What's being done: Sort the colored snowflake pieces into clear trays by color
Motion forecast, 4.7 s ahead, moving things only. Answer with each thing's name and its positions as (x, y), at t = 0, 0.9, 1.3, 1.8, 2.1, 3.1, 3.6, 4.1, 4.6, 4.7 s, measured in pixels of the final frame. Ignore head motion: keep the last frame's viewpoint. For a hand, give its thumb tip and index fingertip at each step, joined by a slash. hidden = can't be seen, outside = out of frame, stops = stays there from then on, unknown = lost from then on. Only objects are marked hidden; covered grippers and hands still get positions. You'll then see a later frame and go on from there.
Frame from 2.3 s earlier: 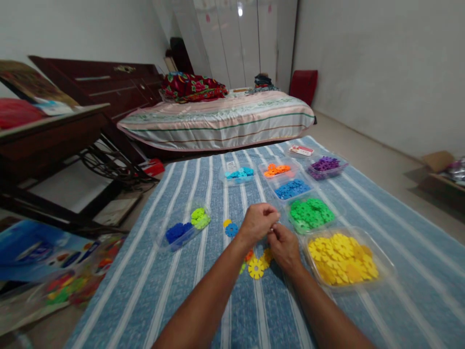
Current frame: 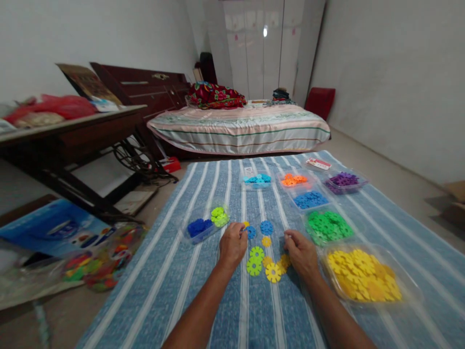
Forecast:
blue snowflake piece: (251, 233) (250, 234) (252, 237) (253, 240) (270, 215) hidden hidden hidden hidden hidden
small yellow snowflake piece: (246, 224) (246, 224) (246, 224) (246, 224) (246, 224) (253, 229) (258, 235) (256, 234) (302, 240) hidden
left hand: (244, 231)/(248, 229) (249, 237)/(249, 233) (249, 236)/(253, 231) (250, 236)/(254, 232) (244, 231)/(247, 226) (249, 236)/(254, 234) stops
right hand: (286, 236)/(282, 235) (286, 234)/(282, 233) (282, 235)/(282, 233) (259, 235)/(257, 238) (277, 212)/(275, 214) (268, 242)/(269, 245) (265, 239)/(262, 241) (257, 233)/(259, 234) (301, 239)/(303, 244) (321, 243)/(325, 250)

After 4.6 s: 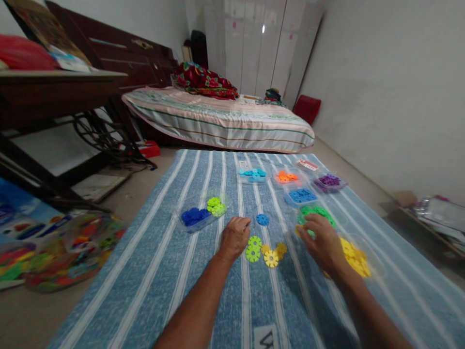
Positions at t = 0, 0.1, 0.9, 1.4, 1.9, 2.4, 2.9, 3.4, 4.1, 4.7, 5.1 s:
left hand: (247, 227)/(253, 223) (247, 227)/(253, 223) (247, 227)/(251, 223) (247, 226)/(251, 222) (247, 227)/(252, 223) (247, 227)/(252, 223) (247, 227)/(252, 223) (247, 227)/(252, 223) (246, 227)/(252, 224) (254, 247)/(253, 239) (254, 252)/(253, 244)
right hand: (299, 228)/(299, 233) (316, 231)/(316, 238) (287, 249)/(282, 248) (284, 249)/(282, 253) (338, 249)/(338, 255) (286, 256)/(279, 255) (283, 254)/(281, 258) (324, 249)/(323, 254) (291, 265)/(288, 270) (272, 269)/(272, 258) (271, 269)/(271, 259)

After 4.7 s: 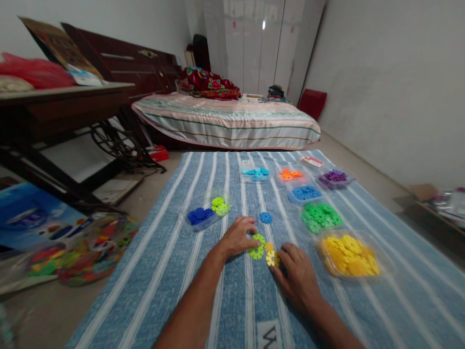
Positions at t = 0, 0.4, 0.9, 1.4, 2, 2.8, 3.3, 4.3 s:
large yellow snowflake piece: (272, 259) (272, 259) (271, 261) (271, 260) (271, 260) (272, 259) (273, 257) (286, 259)
pair of lime snowflake pieces: (257, 246) (256, 247) (253, 234) (218, 202) (219, 200) hidden hidden hidden
left hand: (257, 244)/(257, 237) (258, 250)/(256, 242) (254, 230)/(252, 233) (216, 195)/(216, 197) (215, 196)/(218, 199) (238, 208)/(239, 214) (266, 242)/(264, 245) (268, 242)/(267, 247)
right hand: (275, 266)/(275, 256) (274, 266)/(275, 256) (273, 270)/(274, 258) (273, 268)/(275, 257) (273, 267)/(274, 257) (274, 266)/(274, 257) (275, 264)/(274, 254) (292, 258)/(292, 263)

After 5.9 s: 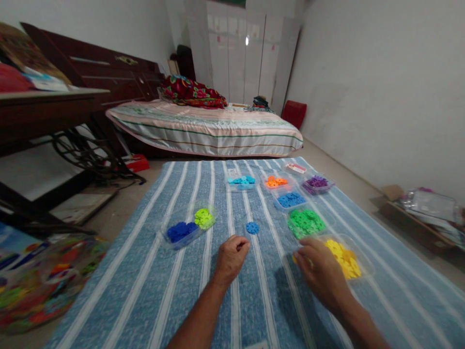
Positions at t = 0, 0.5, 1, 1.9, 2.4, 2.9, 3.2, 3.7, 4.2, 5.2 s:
blue snowflake piece: (252, 228) (252, 228) (251, 227) (255, 237) (293, 191) hidden hidden hidden hidden hidden
clear tray for navy and lime pieces: (189, 229) (189, 229) (189, 229) (189, 229) (189, 229) (189, 229) (189, 229) (189, 229) (192, 225) (253, 201)
batch of navy and lime snowflake pieces: (191, 227) (191, 227) (191, 227) (191, 227) (191, 227) (191, 227) (191, 227) (191, 227) (198, 220) (256, 198)
left hand: (247, 243)/(250, 248) (247, 243)/(250, 248) (234, 235)/(236, 237) (234, 233)/(236, 237) (234, 234)/(236, 238) (234, 234)/(236, 238) (234, 235)/(237, 238) (236, 234)/(237, 236) (203, 228)/(201, 219) (248, 207)/(252, 211)
right hand: (298, 253)/(296, 260) (321, 242)/(319, 245) (251, 232)/(253, 228) (251, 244)/(256, 239) (285, 191)/(290, 188) (289, 190)/(294, 189) (282, 204)/(282, 204) (260, 269)/(259, 264) (262, 268)/(259, 265) (258, 269)/(255, 264)

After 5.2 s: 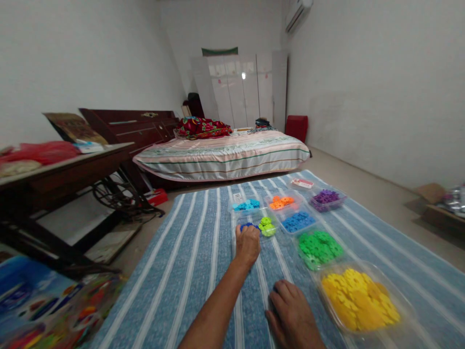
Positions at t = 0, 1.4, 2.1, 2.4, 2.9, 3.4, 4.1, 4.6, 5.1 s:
left hand: (255, 235)/(260, 238) (250, 210)/(244, 211) (248, 215)/(245, 217) unknown
right hand: (272, 310)/(268, 304) (269, 297)/(275, 294) (269, 294)/(275, 293) (270, 293)/(275, 293) (271, 296)/(273, 299) (273, 300)/(272, 305) (275, 301)/(271, 304) (269, 280)/(268, 278) unknown

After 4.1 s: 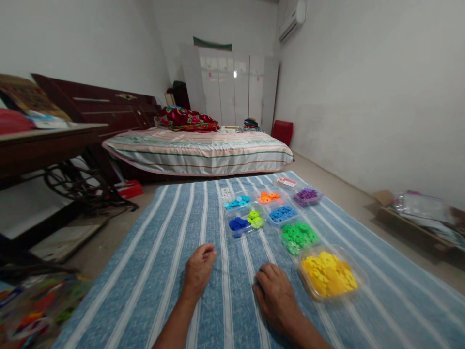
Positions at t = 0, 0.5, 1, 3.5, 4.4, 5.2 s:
clear tray for navy and lime pieces: (246, 223) (246, 223) hidden (177, 243) stops
batch of navy and lime snowflake pieces: (246, 221) (246, 221) hidden (210, 275) stops
clear tray for blue pieces: (282, 215) (282, 215) (282, 215) hidden (235, 218) (254, 216)
batch of blue snowflake pieces: (282, 213) (282, 213) (282, 213) hidden (230, 253) (234, 256)
left hand: (215, 252)/(215, 249) (213, 247)/(215, 249) (215, 247)/(217, 251) (221, 243)/(217, 238) (207, 236)/(220, 237) (225, 241)/(225, 237)
right hand: (259, 285)/(255, 288) (254, 266)/(253, 265) unknown

